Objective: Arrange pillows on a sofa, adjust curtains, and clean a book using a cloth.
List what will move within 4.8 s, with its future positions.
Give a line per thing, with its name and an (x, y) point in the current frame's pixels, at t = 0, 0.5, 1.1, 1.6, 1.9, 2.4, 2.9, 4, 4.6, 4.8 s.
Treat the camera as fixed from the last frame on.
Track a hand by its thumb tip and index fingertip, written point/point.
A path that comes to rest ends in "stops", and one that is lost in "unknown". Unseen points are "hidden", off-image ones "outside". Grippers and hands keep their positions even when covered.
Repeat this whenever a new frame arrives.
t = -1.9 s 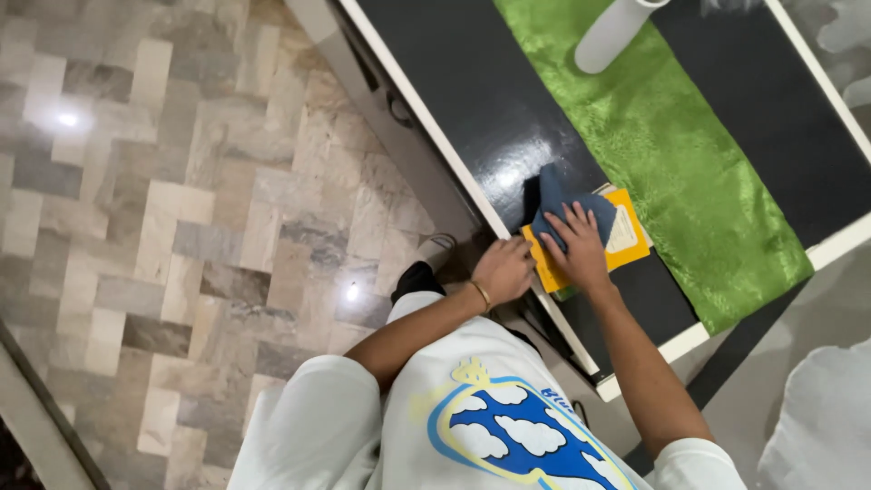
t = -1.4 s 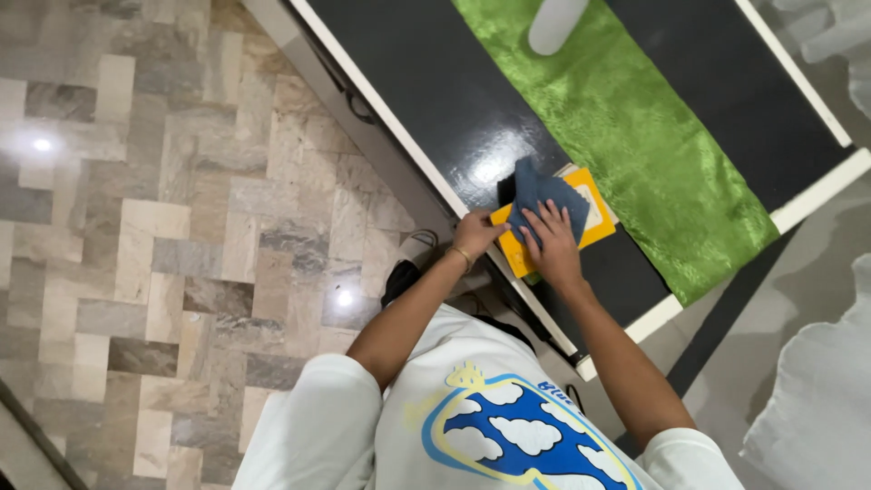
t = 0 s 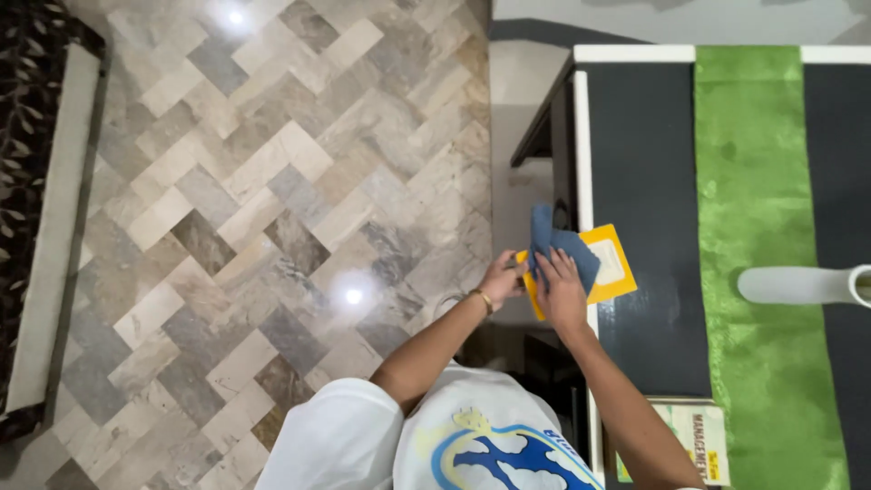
yellow book: (577, 272) (628, 306) (624, 304) (623, 306) (618, 305) (620, 305) (618, 296) (629, 293) (648, 305) (689, 327)
blue cloth: (559, 252) (620, 285) (615, 291) (621, 299) (659, 296) (651, 297) (668, 299) (650, 301) (652, 318) (707, 355)
left hand: (531, 260)/(523, 253) (586, 297)/(575, 269) (583, 356)/(584, 346) (583, 359)/(585, 345) (581, 365)/(581, 347) (581, 366)/(579, 348) (580, 365)/(574, 345) (583, 297)/(592, 279) (602, 300)/(596, 287) (654, 330)/(643, 315)
right hand: (537, 272)/(534, 254) (596, 316)/(593, 294) (588, 320)/(584, 302) (594, 329)/(589, 308) (627, 315)/(631, 295) (619, 318)/(623, 299) (628, 319)/(635, 300) (604, 304)/(620, 294) (622, 326)/(634, 316) (669, 362)/(687, 351)

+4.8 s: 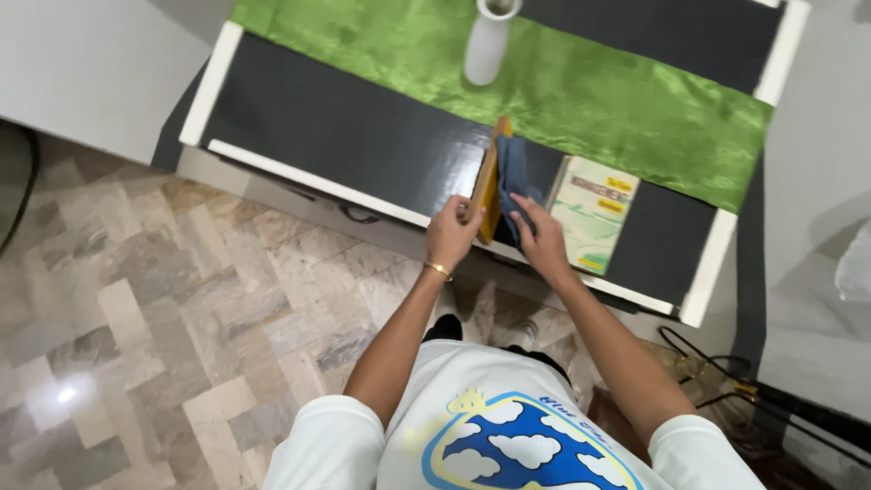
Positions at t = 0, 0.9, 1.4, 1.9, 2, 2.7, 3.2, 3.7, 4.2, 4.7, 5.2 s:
yellow book: (491, 181) (591, 207) (578, 209) (578, 213) (574, 212) (577, 204) (586, 204) (604, 183) (665, 294) (665, 431) (662, 369)
blue cloth: (517, 186) (638, 228) (636, 179) (610, 167) (618, 159) (629, 179) (661, 193) (681, 213) stops
left hand: (483, 212)/(469, 210) (584, 284)/(580, 265) (583, 287)/(577, 264) (548, 269)/(540, 251) (546, 267)/(540, 249) (540, 209)/(523, 210) (560, 211)/(551, 201) (580, 185)/(576, 172) (648, 287)/(639, 267) (632, 424)/(637, 392) (628, 358)/(637, 326)
right hand: (515, 215)/(510, 196) (584, 250)/(579, 235) (595, 200)/(599, 183) (568, 196)/(568, 178) (575, 183)/(579, 165) (578, 206)/(586, 190) (629, 222)/(640, 210) (627, 227)/(624, 230) (656, 342)/(657, 334) (646, 473)/(653, 462) (651, 413)/(658, 400)

